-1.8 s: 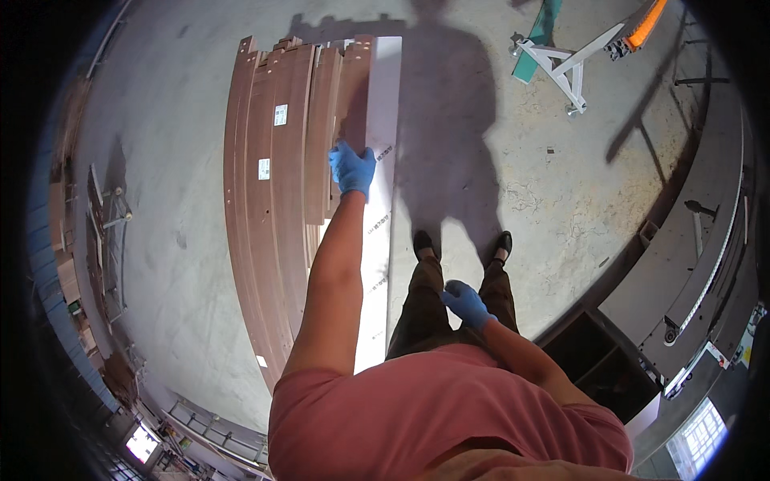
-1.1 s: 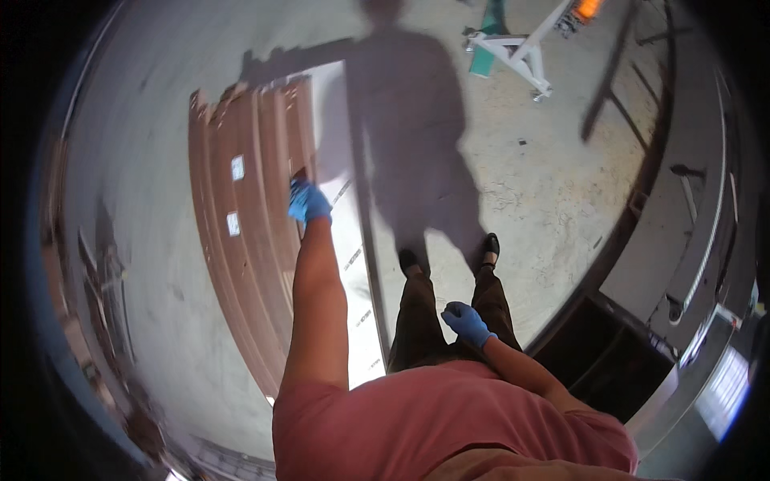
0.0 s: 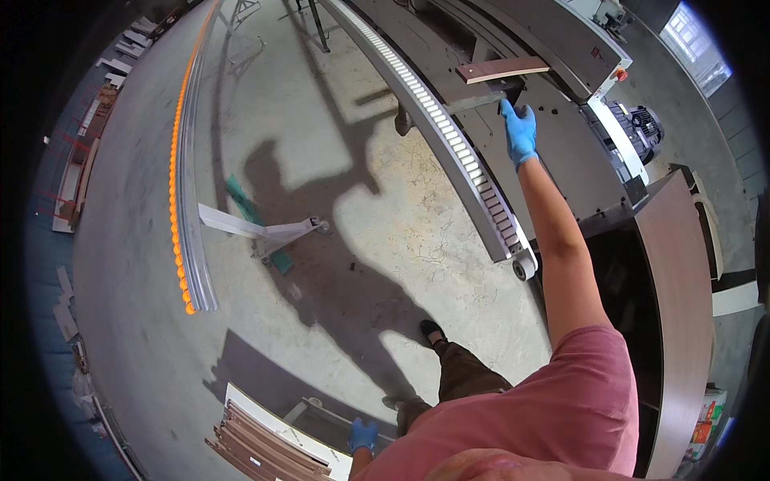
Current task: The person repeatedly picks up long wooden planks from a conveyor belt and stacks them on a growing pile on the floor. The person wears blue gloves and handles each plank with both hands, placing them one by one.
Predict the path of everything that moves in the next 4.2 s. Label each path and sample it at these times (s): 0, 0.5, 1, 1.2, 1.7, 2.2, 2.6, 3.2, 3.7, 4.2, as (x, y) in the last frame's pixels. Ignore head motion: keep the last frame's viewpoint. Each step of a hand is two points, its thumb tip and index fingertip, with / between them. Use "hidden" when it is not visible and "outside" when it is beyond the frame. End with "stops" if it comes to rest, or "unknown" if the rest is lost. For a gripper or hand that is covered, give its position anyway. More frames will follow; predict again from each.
short brown wooden plank: (503, 69) (529, 105) (565, 147) (543, 171) (313, 320) (315, 404) (291, 445) (261, 439) (261, 434) (267, 442)
left hand: (374, 423)/(359, 422) (371, 398)/(358, 395) (379, 376)/(367, 371) (372, 379)/(358, 370) (350, 356)/(318, 342) (334, 388)/(323, 394) (310, 431)/(300, 440) (278, 431)/(269, 441) (275, 425)/(275, 431) (318, 446)/(316, 447)
right hand: (499, 101)/(514, 104) (517, 95)/(514, 96) (542, 149)/(535, 145) (522, 183)/(509, 177) (373, 368)/(372, 359) (386, 405)/(382, 395) (398, 401)/(401, 398) (404, 422)/(408, 415) (397, 418)/(403, 412) (475, 199)/(500, 176)

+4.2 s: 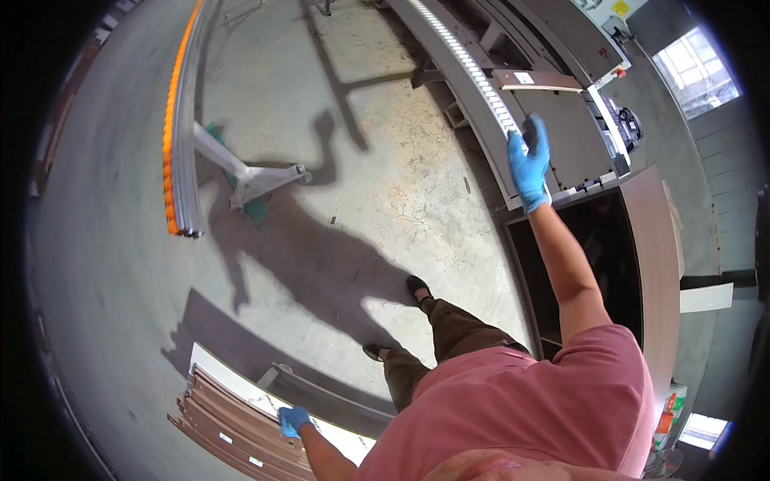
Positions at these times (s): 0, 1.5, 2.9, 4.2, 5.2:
short brown plank with label: (537, 81) (303, 291) (231, 411) (247, 417) (247, 417)
short brown plank with label: hidden (404, 7) hidden (547, 95) (512, 175)
left hand: (297, 414)/(294, 415) (338, 311)/(299, 314) (255, 406)/(243, 419) (367, 346)/(347, 343) (439, 235)/(395, 219)
right hand: (508, 134)/(529, 121) (358, 355)/(352, 347) (309, 420)/(302, 409) (544, 98)/(542, 109) (482, 230)/(479, 220)

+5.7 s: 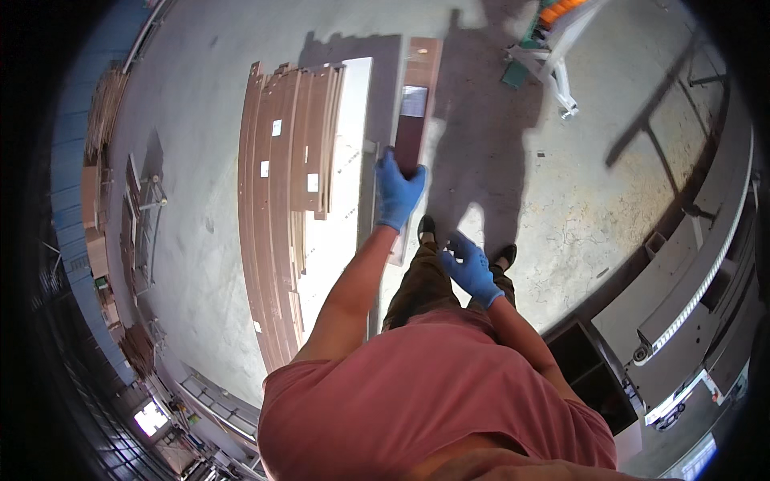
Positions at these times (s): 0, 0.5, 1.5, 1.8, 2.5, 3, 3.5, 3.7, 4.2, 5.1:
short brown plank with label: (407, 150) (315, 131) (315, 134) (314, 139) (314, 139) (314, 139) (314, 139) (314, 139) (314, 139) (308, 131)
short brown plank with green label: (732, 287) (732, 287) (732, 287) (732, 287) (706, 330) (690, 360) (604, 234) (430, 161) (286, 144) (285, 129)
left hand: (424, 169)/(398, 148) (330, 147)/(304, 141) (328, 152)/(308, 142) (371, 184)/(353, 166) (475, 235)/(462, 220) (537, 248)/(532, 223) (584, 263)/(577, 210) (445, 188)/(419, 161) (311, 152)/(289, 145) (323, 154)/(300, 141)
right hand: (442, 252)/(451, 233) (409, 250)/(417, 248) (431, 244)/(438, 239) (529, 238)/(534, 231) (707, 313)/(704, 307) (681, 346)/(684, 334) (515, 274)/(521, 263) (416, 242)/(421, 229) (375, 246)/(382, 243) (328, 124)/(345, 125)

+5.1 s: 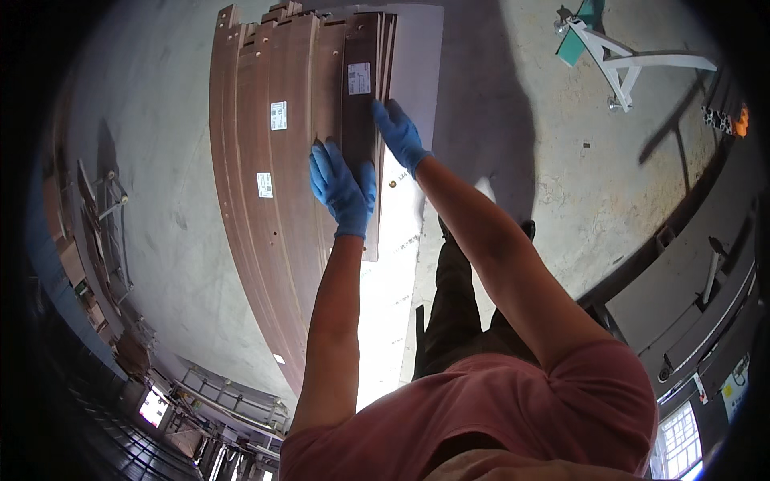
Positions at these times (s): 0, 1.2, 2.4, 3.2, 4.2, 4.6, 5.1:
short brown plank with label: (357, 130) (443, 195) (443, 195) hidden hidden hidden hidden
short brown plank with green label: (327, 138) (372, 178) hidden hidden hidden hidden hidden
long brown plank with pale edge: hidden hidden (703, 334) (637, 424) (580, 444) (584, 442) (580, 435)
left hand: (370, 159)/(330, 137) (521, 242)/(501, 208) (712, 296)/(717, 295) (676, 385)/(679, 389) (614, 424)/(614, 423) (614, 423)/(615, 421) (653, 395)/(664, 394)
right hand: (375, 106)/(391, 101) (655, 324)/(663, 315) (694, 344)/(695, 343) (629, 423)/(635, 426) (600, 449)/(597, 452) (571, 443)/(575, 444) (571, 440)/(573, 442)

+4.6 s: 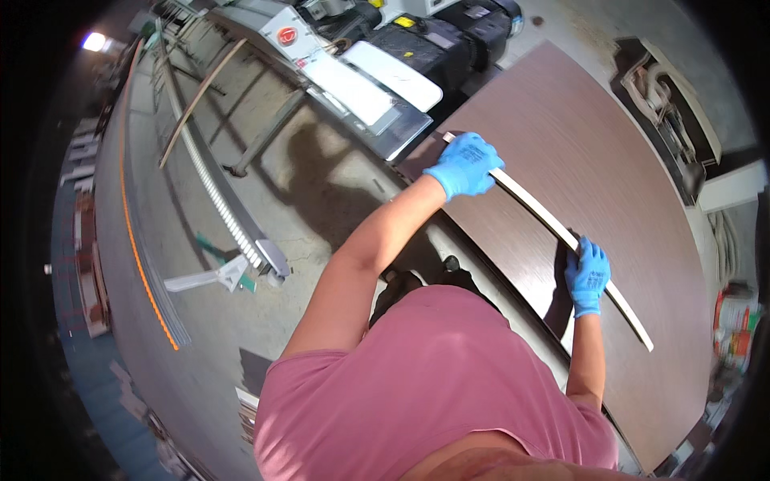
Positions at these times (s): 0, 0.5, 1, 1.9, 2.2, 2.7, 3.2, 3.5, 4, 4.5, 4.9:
long brown plank with pale edge: (561, 231) (567, 217) (572, 216) (578, 218) (578, 221) (571, 226) (604, 269) (645, 304) (623, 275) (614, 268) (607, 265)
long brown plank with pale edge: (197, 97) (197, 97) (197, 97) (226, 163) (242, 172) (288, 210) (451, 277) (532, 282) (616, 287) (608, 273) (601, 268)
left hand: (489, 179)/(493, 171) (342, 195)/(321, 176) (277, 202)/(256, 188) (233, 176)/(224, 159) (245, 187)/(242, 170) (244, 243)/(244, 222) (323, 249)/(350, 229) (454, 243)/(479, 237) (563, 255)/(575, 242) (550, 236)/(578, 199) (557, 244)/(568, 208)
right hand: (573, 255)/(581, 238) (582, 239)/(592, 229) (587, 240)/(598, 228) (590, 240)/(600, 229) (591, 243)/(601, 232) (579, 243)/(589, 229) (585, 242)/(587, 222) (589, 308)/(615, 271) (594, 295)/(617, 270) (591, 297)/(609, 282) (587, 293)/(608, 268)

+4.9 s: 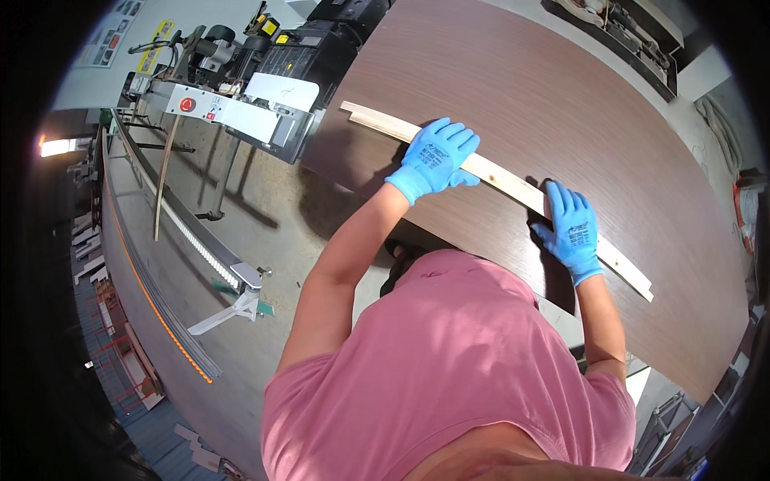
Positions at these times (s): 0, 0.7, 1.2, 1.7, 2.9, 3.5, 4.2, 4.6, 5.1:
long brown plank with pale edge: (511, 179) (498, 159) (521, 156) (538, 156) (510, 162) (516, 174) (524, 173) (560, 131) (572, 97)
long brown plank with pale edge: (508, 186) (476, 168) (502, 163) (522, 163) (494, 172) (508, 191) (524, 191) (560, 142) (572, 103)
long brown plank with pale edge: (162, 176) (162, 176) (162, 176) (194, 204) (244, 275) (430, 240) (522, 207) (561, 153) (570, 109)
left hand: (477, 179)/(477, 137) (466, 165)/(467, 120) (284, 165)/(251, 149) (218, 212)/(198, 198) (234, 321)/(221, 297) (433, 218)/(448, 203) (478, 174)/(483, 123) (513, 137)/(511, 104) (535, 101)/(532, 71)
right hand: (538, 221)/(551, 185) (538, 206)/(553, 180) (550, 205)/(566, 179) (562, 206)/(578, 178) (532, 201)/(549, 181) (541, 211)/(551, 178) (557, 223)/(562, 186) (590, 184)/(595, 150) (605, 147)/(608, 115)

